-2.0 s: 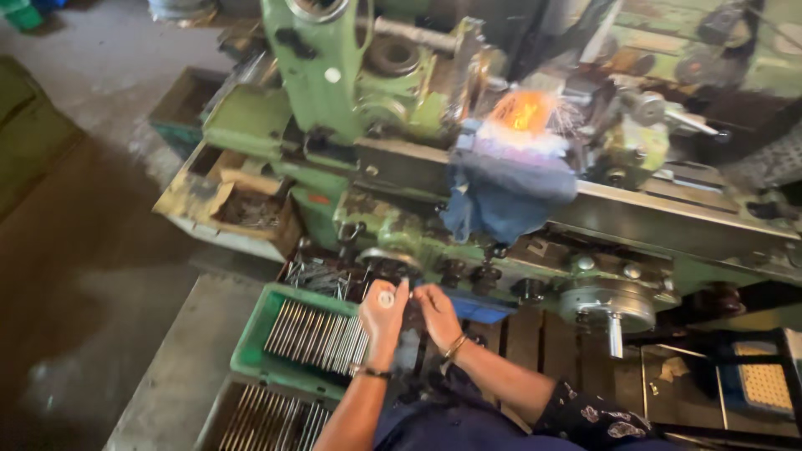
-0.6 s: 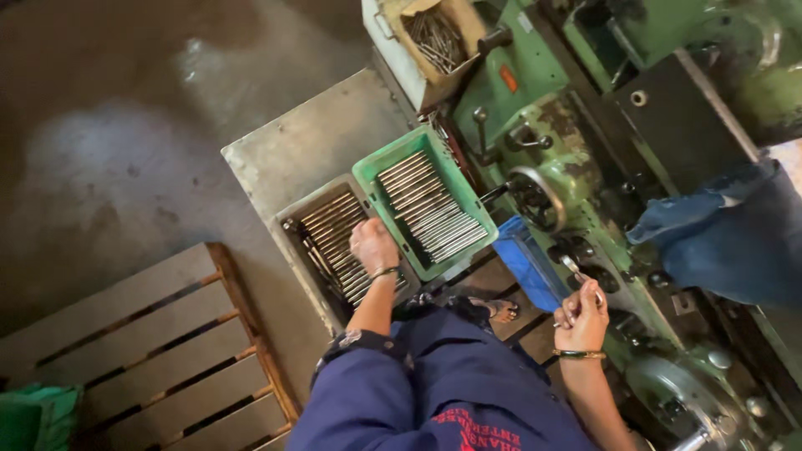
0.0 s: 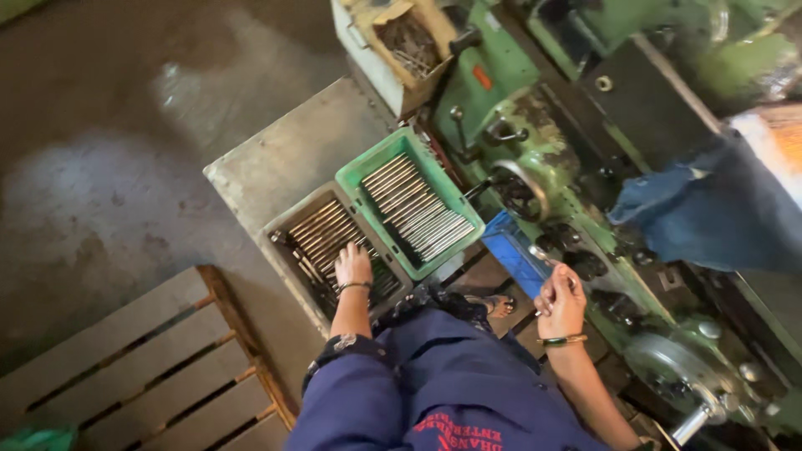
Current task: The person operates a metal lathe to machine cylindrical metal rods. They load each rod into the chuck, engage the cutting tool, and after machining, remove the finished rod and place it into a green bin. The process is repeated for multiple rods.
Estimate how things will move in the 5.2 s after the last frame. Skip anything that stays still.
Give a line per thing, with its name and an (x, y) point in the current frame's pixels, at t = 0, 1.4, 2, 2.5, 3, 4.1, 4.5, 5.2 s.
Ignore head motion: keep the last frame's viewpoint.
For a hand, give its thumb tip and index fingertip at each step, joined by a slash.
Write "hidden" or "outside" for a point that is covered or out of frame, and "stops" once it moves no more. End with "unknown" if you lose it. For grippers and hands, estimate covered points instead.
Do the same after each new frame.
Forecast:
steel rod: (355, 248) (534, 267) (547, 232) (589, 249) (545, 231) (472, 239) (484, 227) outside
small metal ring clamp (drive dog): (539, 253) (534, 268) hidden hidden (531, 230) (464, 221) (468, 198) outside
small metal clamp key: (558, 272) (555, 290) (518, 333) (528, 343) (604, 329) (559, 319) (581, 313) hidden
left hand: (363, 256)/(363, 249) (533, 244)/(543, 268) (594, 316)/(573, 303) (599, 354)/(600, 347) (545, 251)/(546, 226) (471, 232)/(469, 217) (485, 223)/(481, 205) outside
right hand: (563, 269)/(554, 268) (559, 290)/(545, 283) (572, 305)/(542, 329) (528, 325)/(535, 358) (624, 333)/(592, 328) (567, 323)/(551, 317) (589, 322)/(572, 315) outside

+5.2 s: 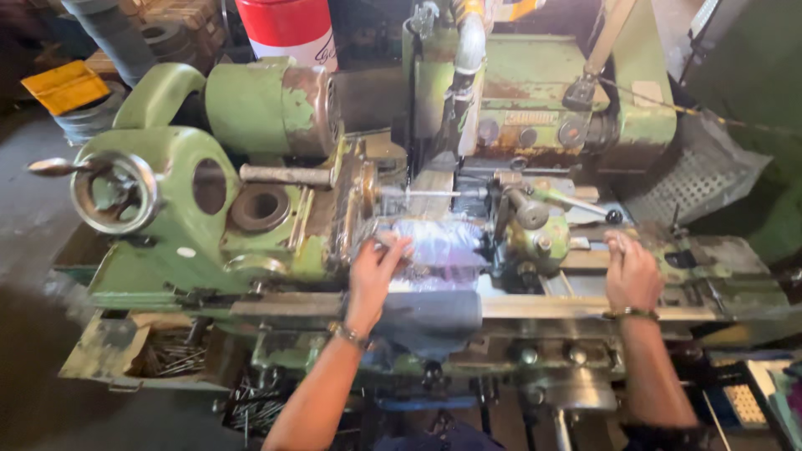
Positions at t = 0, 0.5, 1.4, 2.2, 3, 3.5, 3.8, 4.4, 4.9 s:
steel rod: (391, 247) (448, 195) (448, 197) (446, 195) (437, 194) stops
steel rod: (430, 193) hidden hidden hidden (444, 218) (436, 221) (435, 221) (469, 198) (373, 269)
small metal ring clamp (drive dog): (375, 238) (425, 196) (425, 198) (422, 198) (414, 197) (411, 200) stops
small metal ring clamp (drive dog): (409, 193) hidden hidden hidden hidden hidden hidden hidden (358, 233)
left hand: (401, 248)/(400, 241) (443, 182)/(447, 193) (442, 187)/(445, 197) (440, 188)/(444, 197) (428, 184)/(430, 190) (424, 191)/(427, 192) (421, 192)/(425, 192) (452, 176)/(445, 170) (368, 244)/(348, 220)
right hand: (612, 243)/(610, 236) (590, 208)/(597, 208) (593, 210)/(599, 208) (593, 213)/(598, 208) (591, 216)/(597, 219) (590, 218)/(597, 222) (588, 221)/(594, 222) (783, 339)/(771, 329) (624, 343)/(623, 347)

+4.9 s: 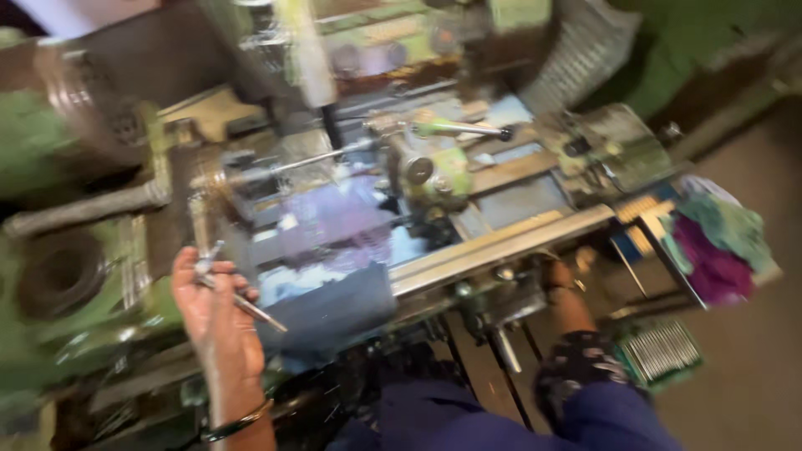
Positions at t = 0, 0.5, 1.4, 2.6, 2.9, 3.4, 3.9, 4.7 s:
steel rod: (242, 302) (253, 438) outside outside outside hidden hidden hidden
small metal ring clamp (drive dog): (205, 264) (253, 438) outside (352, 450) outside outside outside outside
small metal clamp key: hidden hidden outside (378, 447) outside outside outside outside
left hand: (223, 273)/(188, 248) (269, 416)/(255, 425) outside outside outside outside outside outside
right hand: (541, 245)/(541, 247) (360, 343)/(366, 367) outside (374, 442)/(372, 445) outside outside outside outside

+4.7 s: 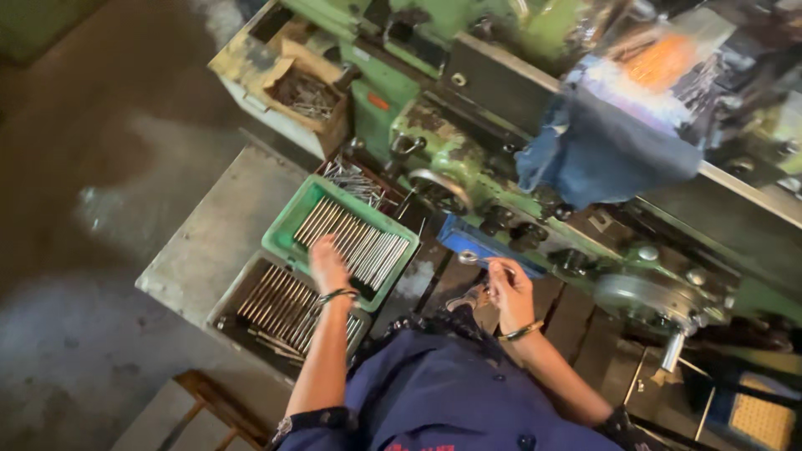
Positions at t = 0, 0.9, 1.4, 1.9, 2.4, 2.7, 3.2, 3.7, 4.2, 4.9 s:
steel rod: (328, 243) (482, 256) (478, 243) (496, 228) (504, 228) (439, 263) (409, 262) (413, 255) (506, 147) (714, 36)
small metal ring clamp (drive dog): (469, 258) (484, 256) (508, 268) (515, 275) (522, 283) (431, 230) (383, 249) (390, 241) (486, 111) (684, 18)
small metal clamp key: (495, 264) (513, 272) (508, 296) (518, 311) (526, 303) (541, 290) (528, 291) (533, 282) hidden hidden
left hand: (326, 245)/(330, 234) (469, 232)/(492, 257) (538, 276)/(522, 264) (561, 298)/(555, 288) (554, 296)/(545, 279) (443, 236)/(440, 224) (401, 248)/(403, 247) (409, 244)/(406, 237) (507, 143)/(502, 127) (716, 11)/(711, 28)
right hand: (496, 265)/(488, 264) (510, 274)/(501, 267) (521, 285)/(505, 300) (517, 293)/(520, 321) (544, 296)/(527, 312) (554, 293)/(534, 298) (530, 295)/(514, 296) (537, 286)/(517, 288) (760, 216)/(754, 209) outside

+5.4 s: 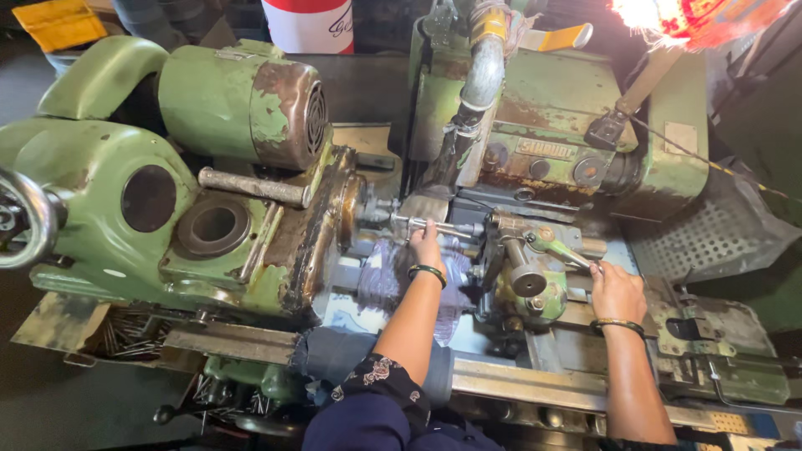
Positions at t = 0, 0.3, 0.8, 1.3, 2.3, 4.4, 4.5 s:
steel rod: hidden hidden hidden hidden (430, 236) outside outside
steel rod: (434, 225) (438, 227) (438, 227) (436, 221) (422, 226) (405, 246) (405, 246)
small metal ring clamp (drive dog): (409, 222) (410, 221) (410, 221) (409, 215) (397, 220) (378, 241) (378, 241)
tailstock lever with black knob: (565, 252) (568, 254) (569, 256) (569, 256) (564, 260) (583, 273) (583, 273)
left hand: (429, 216)/(435, 221) (429, 215)/(434, 223) (428, 214)/(432, 223) (427, 207)/(431, 216) (411, 210)/(412, 213) outside outside
right hand: (593, 270)/(598, 266) (592, 270)/(598, 266) (593, 272)/(598, 267) (594, 270)/(600, 267) (588, 278)/(596, 284) (362, 433)/outside outside

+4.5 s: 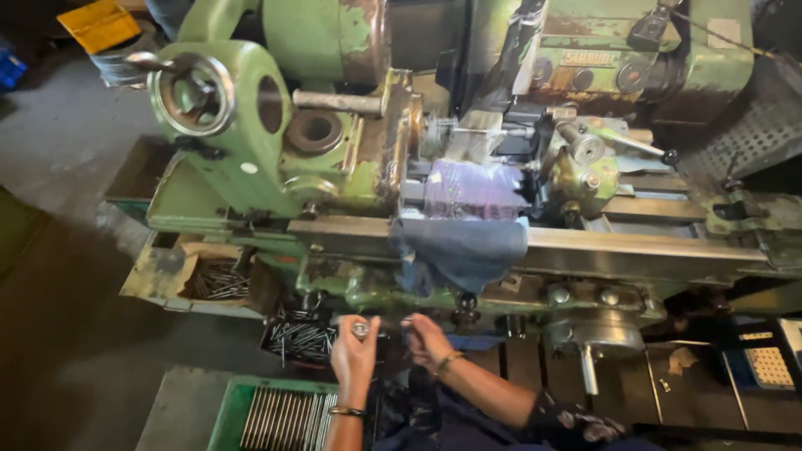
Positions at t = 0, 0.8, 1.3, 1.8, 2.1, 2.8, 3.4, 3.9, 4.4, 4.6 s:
steel rod: (360, 330) (354, 400) (355, 399) (379, 393) (316, 419) hidden hidden hidden hidden hidden
steel rod: hidden hidden hidden hidden hidden outside outside outside (383, 394) (385, 402)
small metal ring clamp (drive dog): (360, 330) (356, 397) (355, 399) (387, 371) (403, 370) (400, 372) (399, 387) (402, 398) (384, 394) (386, 401)
small metal clamp key: (406, 323) (387, 386) (383, 385) (412, 372) (426, 373) (423, 373) (422, 386) (425, 392) (411, 393) (418, 400)
left hand: (376, 320)/(362, 324) (374, 381)/(357, 394) (371, 377)/(365, 388) (387, 398)/(387, 390) (320, 423)/(320, 404) outside outside outside (361, 395)/(385, 386) (365, 399)/(386, 382)
right hand: (414, 317)/(406, 325) (386, 371)/(388, 391) (380, 380)/(379, 383) (410, 365)/(404, 371) (426, 367)/(426, 375) (423, 368)/(422, 373) (421, 381)/(418, 385) (426, 393)/(420, 396) (407, 396)/(401, 392) (413, 401)/(407, 396)

